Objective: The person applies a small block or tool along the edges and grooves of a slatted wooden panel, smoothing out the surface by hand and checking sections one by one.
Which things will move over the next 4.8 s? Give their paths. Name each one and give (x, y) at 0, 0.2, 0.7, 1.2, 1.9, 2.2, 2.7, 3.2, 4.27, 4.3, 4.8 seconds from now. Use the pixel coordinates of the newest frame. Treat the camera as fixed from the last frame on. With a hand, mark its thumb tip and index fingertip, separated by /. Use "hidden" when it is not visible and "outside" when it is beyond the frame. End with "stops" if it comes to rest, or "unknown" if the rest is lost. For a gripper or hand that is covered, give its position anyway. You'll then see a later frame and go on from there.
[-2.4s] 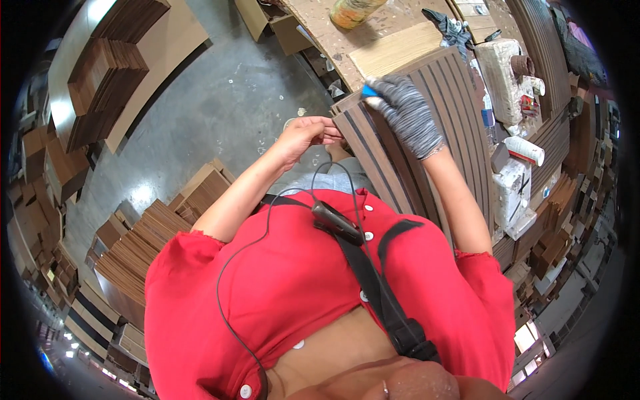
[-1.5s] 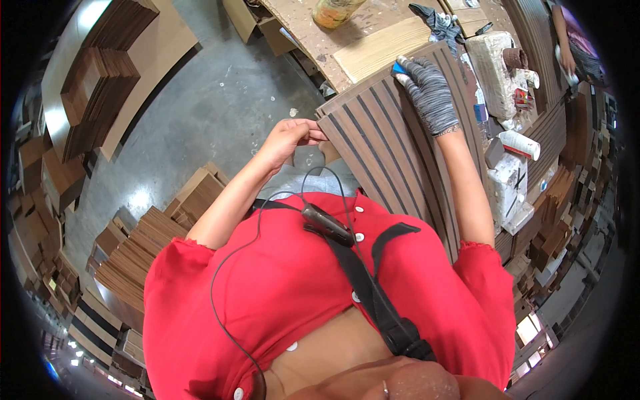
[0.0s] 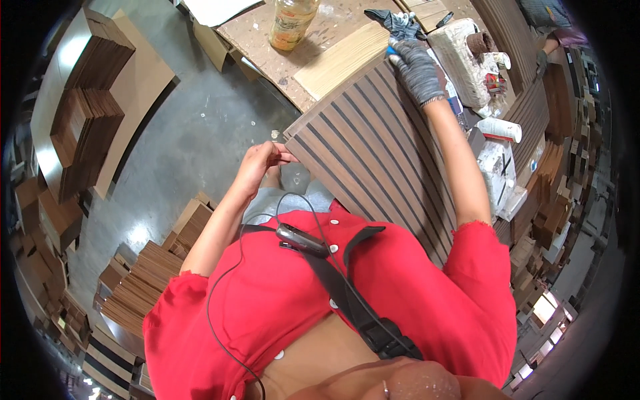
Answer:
small blue sanding block: (391, 51) (409, 39) (420, 39) (416, 55) (431, 77) (431, 90) (444, 116) (433, 96) (461, 160) (461, 159) (472, 183)
left hand: (273, 146)/(292, 152) (271, 147)/(290, 152) (270, 144)/(286, 148) (263, 120)/(273, 117) (271, 97)/(284, 93) (287, 95)/(299, 91) (315, 95)/(327, 91) (346, 117)/(357, 113) (342, 104)/(359, 85) (341, 103)/(358, 81) (337, 99)/(358, 75)
right hand: (392, 55)/(393, 43) (408, 41)/(411, 31) (419, 42)/(422, 32) (411, 58)/(415, 51) (428, 79)/(431, 75) (428, 91)/(433, 85) (442, 115)/(446, 110) (432, 97)/(437, 93) (465, 165)/(468, 162) (462, 163)/(466, 160) (472, 183)/(475, 182)

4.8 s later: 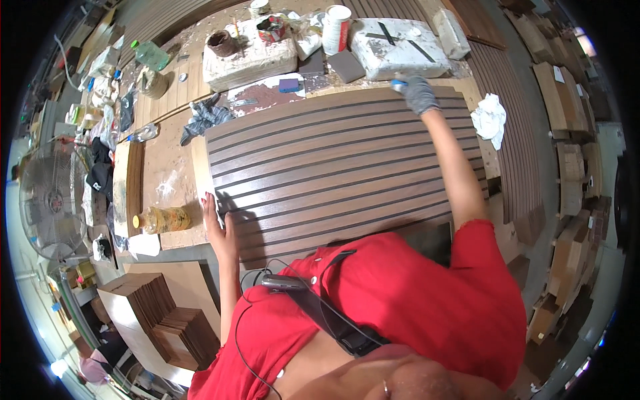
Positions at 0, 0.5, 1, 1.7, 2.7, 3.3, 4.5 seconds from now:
small blue sanding block: (397, 83) (445, 88) (459, 74) (208, 126) (340, 92) (436, 87) (488, 161)
left hand: (226, 216)/(212, 195) (253, 212)/(240, 190) (258, 214)/(245, 190) (265, 213)/(253, 192) (261, 215)/(250, 193) (257, 216)/(247, 194) (251, 215)/(244, 192)
right hand: (395, 84)/(398, 78) (442, 88)/(447, 83) (457, 74)/(456, 68) (213, 128)/(208, 122) (338, 94)/(338, 85) (433, 87)/(435, 81) (486, 161)/(488, 155)

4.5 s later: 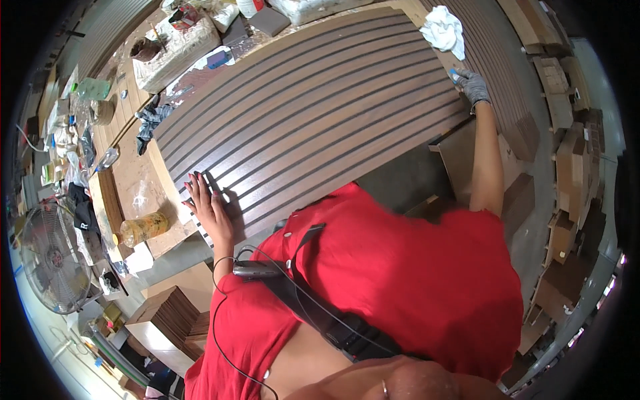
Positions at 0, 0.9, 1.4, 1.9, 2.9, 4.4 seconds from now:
small blue sanding block: (455, 73) (448, 75) (208, 38) (193, 29) (188, 34) (188, 34)
white cloth rag: (443, 31) (443, 31) (443, 31) (443, 31) (431, 17) (148, 139)
slatted wooden panel: (312, 115) (302, 104) (296, 108) stops
left hand: (213, 194)/(201, 174) (183, 225)/(168, 211) (195, 259)/(182, 250) (204, 257)/(191, 247) (212, 242)/(199, 235) (230, 241)/(222, 236)
right hand: (453, 74)/(454, 68) (449, 78)/(451, 65) (215, 40)/(213, 30) (201, 31)/(194, 22) (432, 11)/(440, 9) (148, 135)/(154, 126)

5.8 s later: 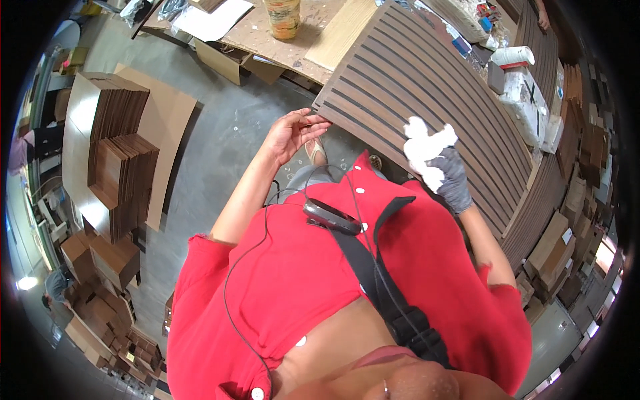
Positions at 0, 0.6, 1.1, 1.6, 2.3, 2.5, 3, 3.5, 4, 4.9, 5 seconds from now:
white cloth rag: (427, 148) (433, 151) (460, 176) (503, 244) (488, 203) (509, 239) (480, 187) (462, 130) (402, 48) (442, 45) (478, 86)
slatted wooden panel: (435, 110) (438, 125) (436, 130) (438, 131) (449, 135) (446, 128) stops
left hand: (305, 117)/(314, 112) (314, 94)/(323, 111) (309, 84)/(304, 104) (291, 80)/(290, 98) (306, 83)/(296, 106) (307, 85)/(275, 109) (476, 168)/(475, 169) (409, 109)/(399, 96) (324, 93)/(312, 69) (336, 75)/(334, 55) (334, 74)/(334, 56)
right hand: (422, 165)/(420, 150) (415, 177)/(423, 160) (441, 195)/(453, 182) (492, 233)/(498, 231) (475, 219)/(483, 217) (501, 230)/(508, 228) (473, 177)/(487, 158) (476, 127)/(459, 111) (361, 61)/(359, 44) (410, 43)/(410, 29) (455, 80)/(460, 69)

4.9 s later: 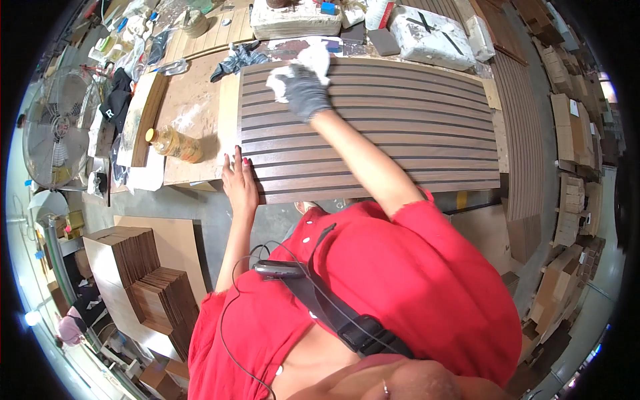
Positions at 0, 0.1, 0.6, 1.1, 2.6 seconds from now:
white cloth rag: (303, 68) (365, 69) (411, 74) (448, 80) (502, 106)
right hand: (284, 87)/(277, 75) (347, 79)/(344, 67) (403, 80)/(405, 71) (437, 82)/(433, 74) (438, 36)/(440, 29)

